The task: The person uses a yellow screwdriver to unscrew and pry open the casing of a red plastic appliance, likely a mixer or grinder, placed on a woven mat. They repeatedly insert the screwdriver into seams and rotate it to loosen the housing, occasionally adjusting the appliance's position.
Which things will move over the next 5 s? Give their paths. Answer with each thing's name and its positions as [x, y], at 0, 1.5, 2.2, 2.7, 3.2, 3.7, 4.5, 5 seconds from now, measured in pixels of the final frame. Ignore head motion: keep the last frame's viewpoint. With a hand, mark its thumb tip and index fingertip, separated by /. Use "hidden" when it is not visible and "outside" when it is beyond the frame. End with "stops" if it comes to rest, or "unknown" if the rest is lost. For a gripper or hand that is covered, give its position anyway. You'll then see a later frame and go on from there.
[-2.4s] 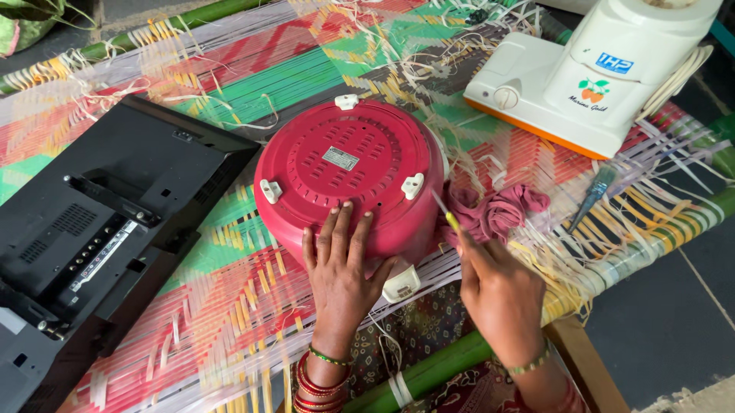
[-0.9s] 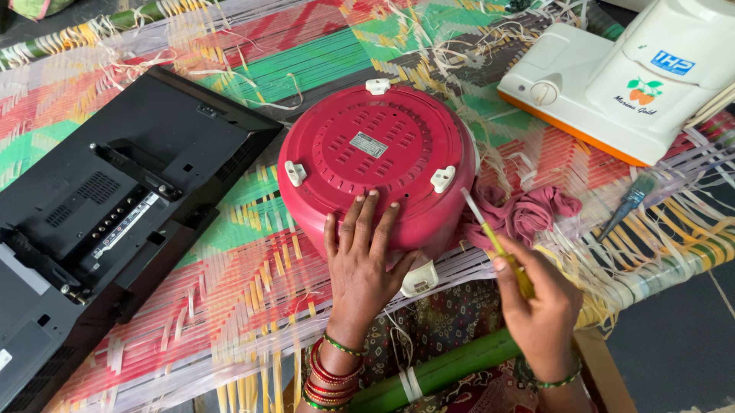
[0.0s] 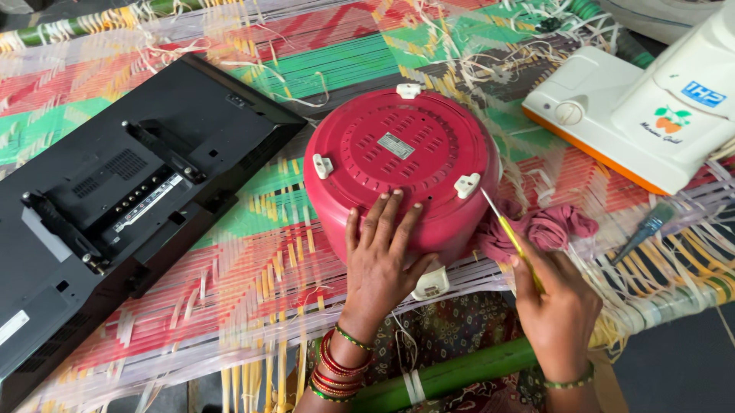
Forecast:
yellow screwdriver: [512, 237] [514, 233] [507, 225] [513, 241] [523, 251] [516, 242] [498, 254] [498, 257]
right hand: [520, 259]/[522, 233] [518, 250]/[516, 225] [513, 249]/[513, 227] [514, 260]/[516, 233] [523, 271]/[528, 245] [519, 263]/[522, 238] [502, 278]/[506, 252] [500, 278]/[501, 254]

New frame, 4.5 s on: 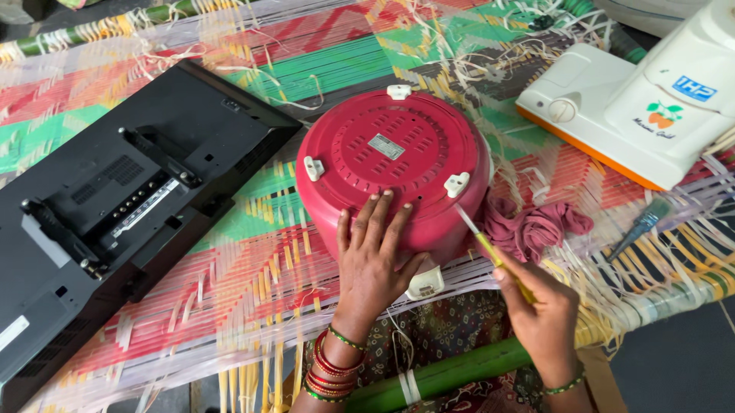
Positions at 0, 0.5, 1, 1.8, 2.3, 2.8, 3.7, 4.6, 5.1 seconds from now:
yellow screwdriver: [490, 251] [491, 254] [475, 261] [496, 250] [473, 260] [479, 261] [499, 235] [484, 237] [480, 242]
right hand: [495, 275]/[498, 250] [493, 275]/[494, 252] [476, 278]/[480, 251] [489, 267]/[496, 247] [475, 274]/[478, 249] [481, 282]/[480, 257] [501, 262]/[500, 231] [490, 265]/[491, 234] [486, 271]/[483, 238]

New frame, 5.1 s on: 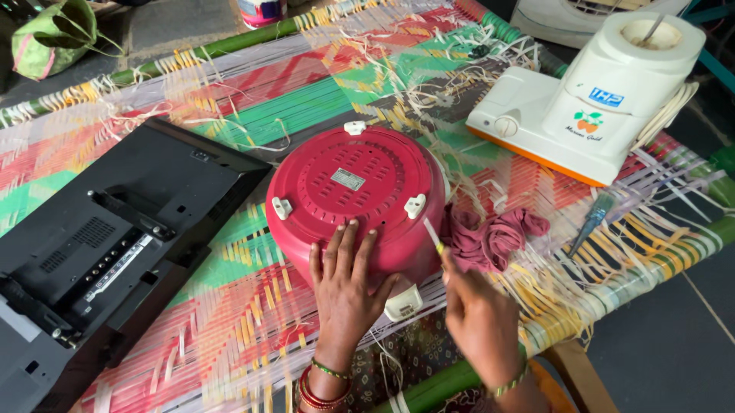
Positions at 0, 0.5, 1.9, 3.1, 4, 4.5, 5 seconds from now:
yellow screwdriver: [442, 251] [445, 254] [471, 205] [374, 193] [412, 186] [479, 178] [507, 214]
red round cooker: [356, 205] [354, 200] [353, 200] [348, 199] [346, 196] [350, 192] [349, 191]
right hand: [452, 277]/[444, 246] [443, 274]/[446, 245] [497, 173]/[502, 154] [372, 118]/[382, 166] [430, 105]/[432, 163] [557, 134]/[499, 173] [559, 170]/[543, 200]

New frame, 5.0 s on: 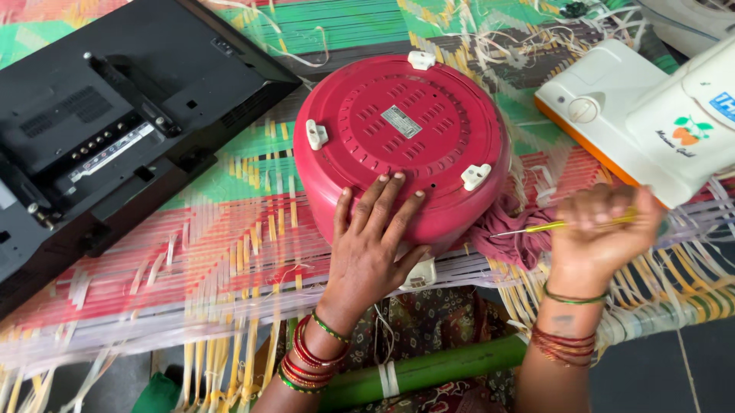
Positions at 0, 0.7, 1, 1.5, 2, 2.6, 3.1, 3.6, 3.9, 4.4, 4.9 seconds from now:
yellow screwdriver: [565, 224] [550, 195] [560, 175] [564, 190] [552, 197] [547, 191] [549, 194] [552, 199] [554, 208] [551, 199] [548, 205]
red round cooker: [401, 149] [389, 168] [392, 166] [388, 157] [390, 152] [388, 145] [390, 141] stops
left hand: [426, 250]/[419, 193] [474, 230]/[448, 169] [471, 219]/[454, 166] [452, 241]/[434, 186] [449, 234]/[433, 187] [446, 227]/[434, 188] stops
right hand: [653, 193]/[617, 221] [623, 175]/[576, 185] [585, 173]/[588, 173] [566, 186]/[557, 183] [562, 201]/[553, 191] [545, 189]/[543, 184] [549, 195]/[547, 193] [552, 198]/[553, 196] [561, 206]/[559, 204] [549, 199]/[547, 194] [546, 198]/[538, 198]

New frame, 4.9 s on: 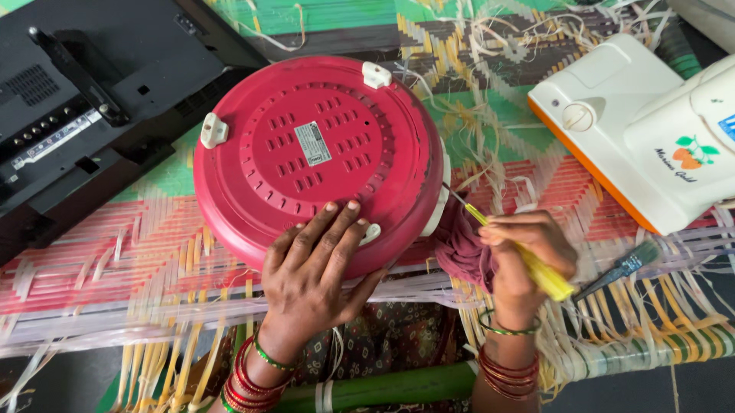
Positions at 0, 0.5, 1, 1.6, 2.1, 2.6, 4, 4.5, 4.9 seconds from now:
yellow screwdriver: [506, 239] [517, 248] [483, 227] [497, 242] [472, 223] [523, 237] [513, 257] [509, 259] [507, 260]
right hand: [505, 229]/[496, 229] [520, 235]/[513, 233] [476, 217]/[472, 212] [493, 224]/[485, 227] [464, 216]/[463, 217] [537, 232]/[528, 230] [523, 239]/[508, 237] [517, 241]/[505, 238] [515, 246]/[504, 240]

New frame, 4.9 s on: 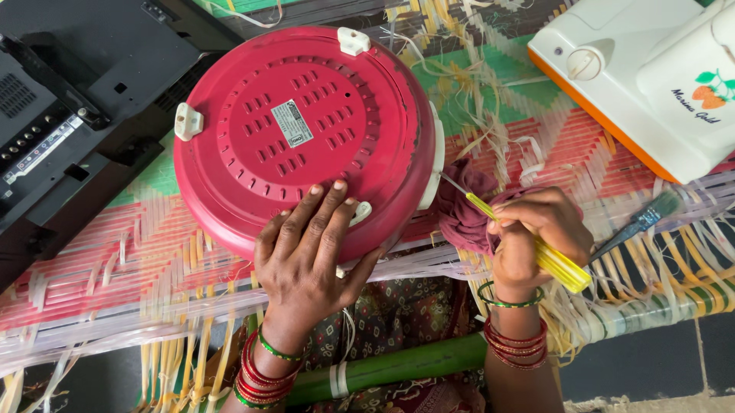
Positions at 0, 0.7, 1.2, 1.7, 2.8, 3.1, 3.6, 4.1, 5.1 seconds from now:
yellow screwdriver: [511, 226] [511, 226] [508, 199] [506, 202] [526, 168] [526, 165] [524, 174] [516, 185] [514, 186]
right hand: [519, 211]/[506, 206] [520, 206]/[504, 207] [513, 189]/[500, 180] [509, 192]/[497, 183] [506, 179]/[517, 162] [508, 163]/[518, 150] [507, 175]/[519, 165] [496, 183]/[509, 176] [494, 184]/[507, 177]

